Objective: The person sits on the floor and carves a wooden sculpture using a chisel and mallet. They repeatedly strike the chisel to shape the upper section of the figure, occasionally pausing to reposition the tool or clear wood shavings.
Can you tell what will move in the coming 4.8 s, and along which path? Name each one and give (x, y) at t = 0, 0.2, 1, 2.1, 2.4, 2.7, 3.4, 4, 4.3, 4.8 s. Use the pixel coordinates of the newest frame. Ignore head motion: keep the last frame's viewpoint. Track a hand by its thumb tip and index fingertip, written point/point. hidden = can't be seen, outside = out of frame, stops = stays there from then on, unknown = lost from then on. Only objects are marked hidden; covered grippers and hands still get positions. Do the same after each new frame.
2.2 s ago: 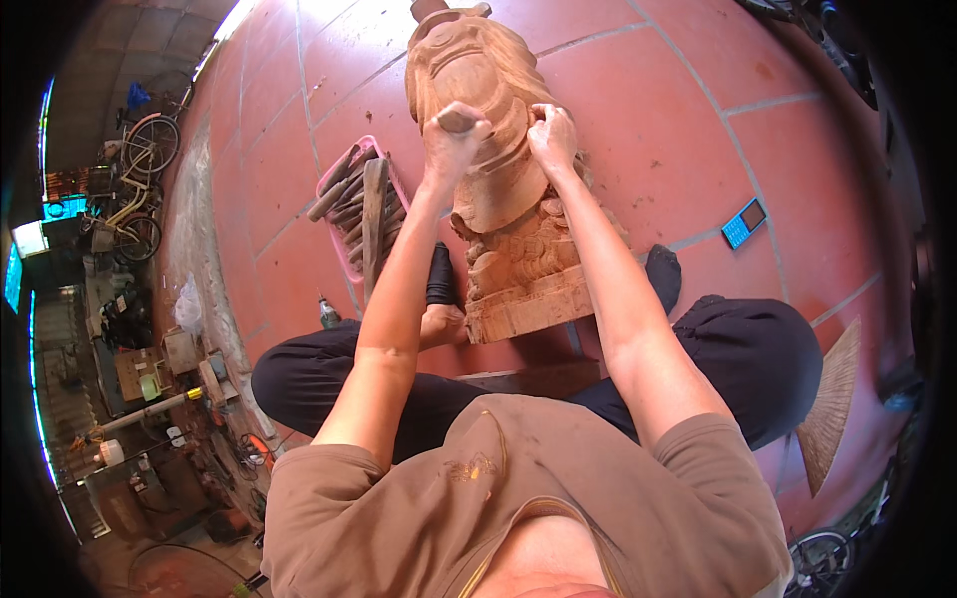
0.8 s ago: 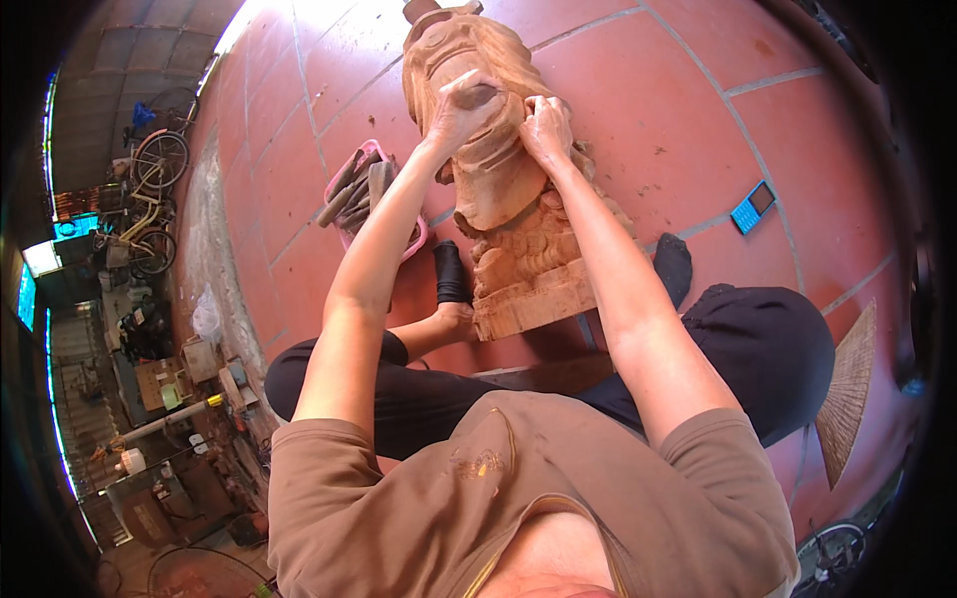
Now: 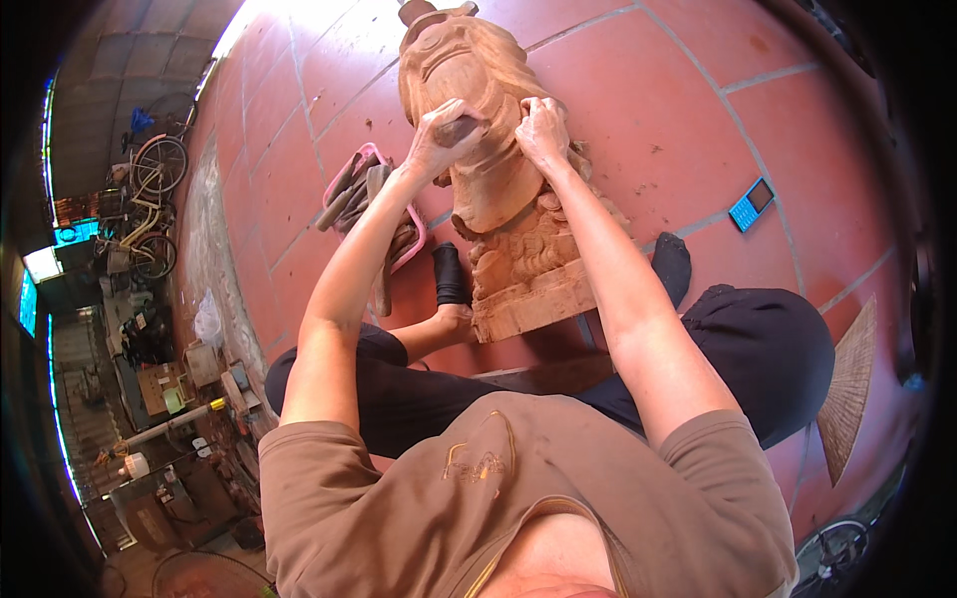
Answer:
wooden-handled chisel: (458, 130) (456, 112) (472, 115) (469, 101) (468, 110) (471, 89) (470, 94) (482, 96) (476, 101) (474, 87)
left hand: (481, 131)/(480, 120) (479, 121)/(476, 111) (495, 114)/(493, 103) (494, 104)/(491, 96) (493, 117)/(491, 110) (494, 91)/(486, 83) (489, 86)/(487, 81) (505, 100)/(502, 94) stops

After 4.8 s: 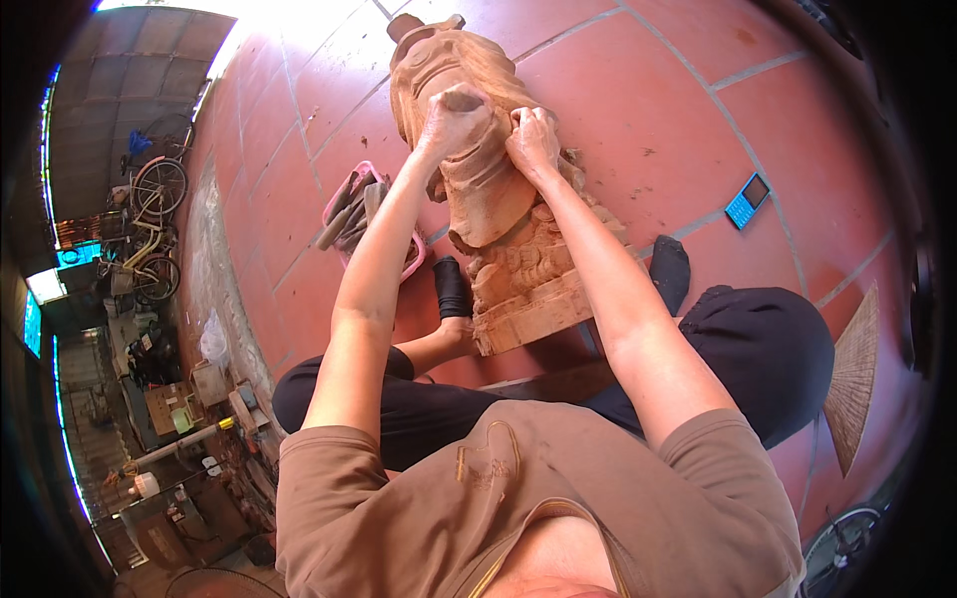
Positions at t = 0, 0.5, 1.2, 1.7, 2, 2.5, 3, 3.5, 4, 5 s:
wooden-handled chisel: (462, 102) (460, 113) (456, 112) (466, 112) (451, 120) (449, 130) (449, 132) (446, 129) (446, 132) (455, 125)
left hand: (488, 111)/(486, 103) (483, 121)/(483, 113) (483, 113)/(480, 108) (487, 114)/(484, 106) (473, 131)/(470, 123) (473, 134)/(471, 126) (473, 138)/(469, 130) (471, 137)/(468, 128) (473, 137)/(469, 130) (479, 129)/(474, 118)

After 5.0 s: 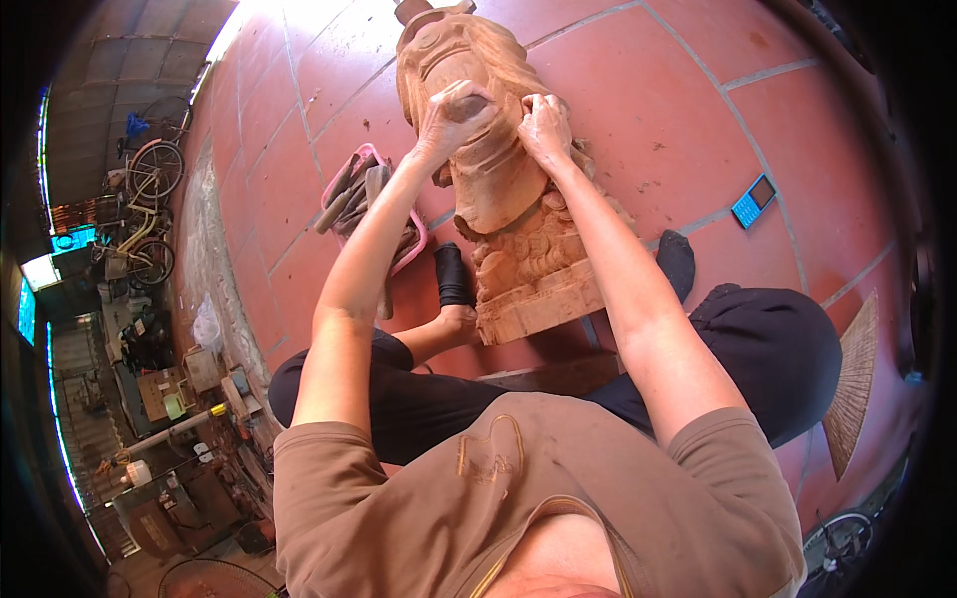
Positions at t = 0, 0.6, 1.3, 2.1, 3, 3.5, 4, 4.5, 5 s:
wooden-handled chisel: (468, 108) (463, 153) (478, 153) (496, 135) (542, 88) (542, 92) (535, 87) (527, 94) (521, 95)
left hand: (492, 113)/(487, 102) (482, 133)/(471, 132) (490, 141)/(479, 134) (492, 129)/(479, 119) (494, 157)/(477, 147) stops
right hand: (528, 116)/(524, 103) (530, 116)/(526, 104) (532, 114)/(525, 105) (492, 137)/(486, 104) (505, 97)/(509, 87) (505, 99)/(508, 96) (502, 97)/(505, 94) (498, 100)/(501, 101) (493, 102)/(496, 101)

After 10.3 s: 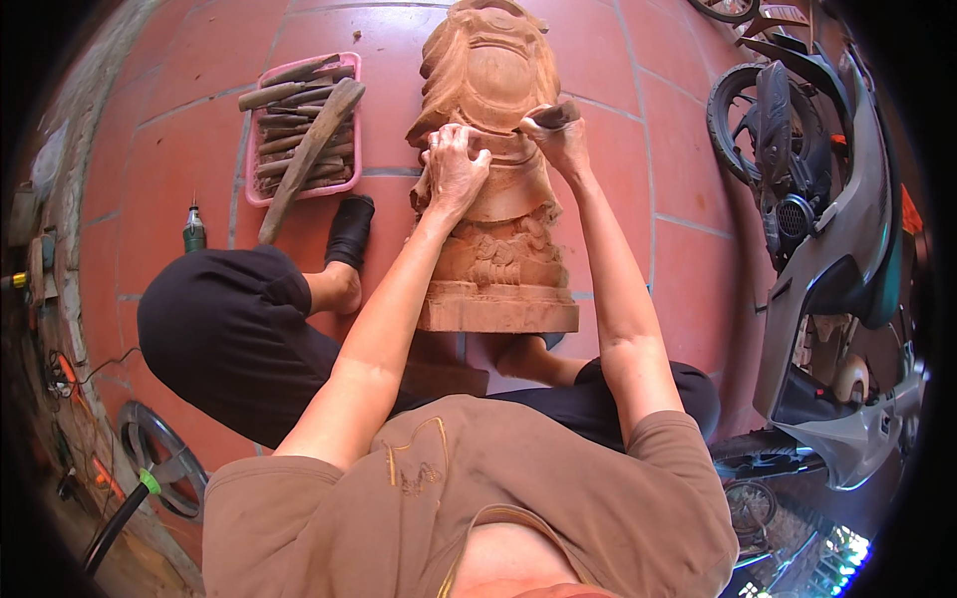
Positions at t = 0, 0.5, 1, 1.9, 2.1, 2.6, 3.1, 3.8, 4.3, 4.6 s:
wooden-handled chisel: (552, 117) (560, 116) (571, 122) (565, 128) (574, 98) (587, 111) (567, 105) (552, 138) (512, 151) (473, 130)
left hand: (484, 155)/(476, 137) (484, 155)/(476, 138) (482, 155)/(476, 138) (482, 155)/(475, 138) (484, 155)/(477, 138) (485, 156)/(478, 137) (486, 155)/(478, 138) (485, 155)/(477, 137) (524, 161)/(525, 127) (500, 132)/(495, 124)
right hand: (526, 119)/(528, 120) (534, 119)/(534, 120) (541, 123)/(540, 122) (536, 121)/(535, 124) (541, 105)/(541, 107) (547, 107)/(546, 109) (530, 102)/(530, 105) (528, 122)/(529, 122) (501, 136)/(511, 125) (510, 146)/(514, 122)

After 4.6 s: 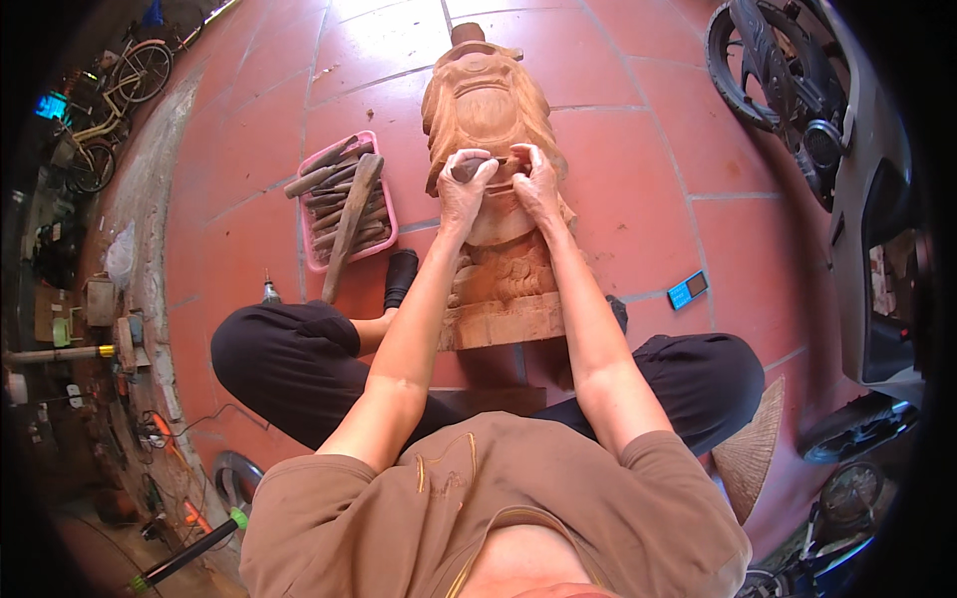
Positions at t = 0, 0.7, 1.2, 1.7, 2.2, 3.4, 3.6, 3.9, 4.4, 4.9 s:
wooden-handled chisel: (471, 169) (450, 160) (449, 159) (436, 160) (434, 165) (443, 159) (443, 143) (447, 149) (452, 147) (455, 148)
left hand: (494, 163)/(488, 157) (474, 151)/(469, 144) (470, 147)/(468, 143) (463, 149)/(459, 143) (463, 152)/(460, 147) (470, 152)/(468, 151) (474, 141)/(472, 140) (475, 150)/(473, 148) stops
right hand: (513, 173)/(510, 150) (513, 163)/(514, 147) (497, 164)/(516, 146) (486, 172)/(514, 144) stops

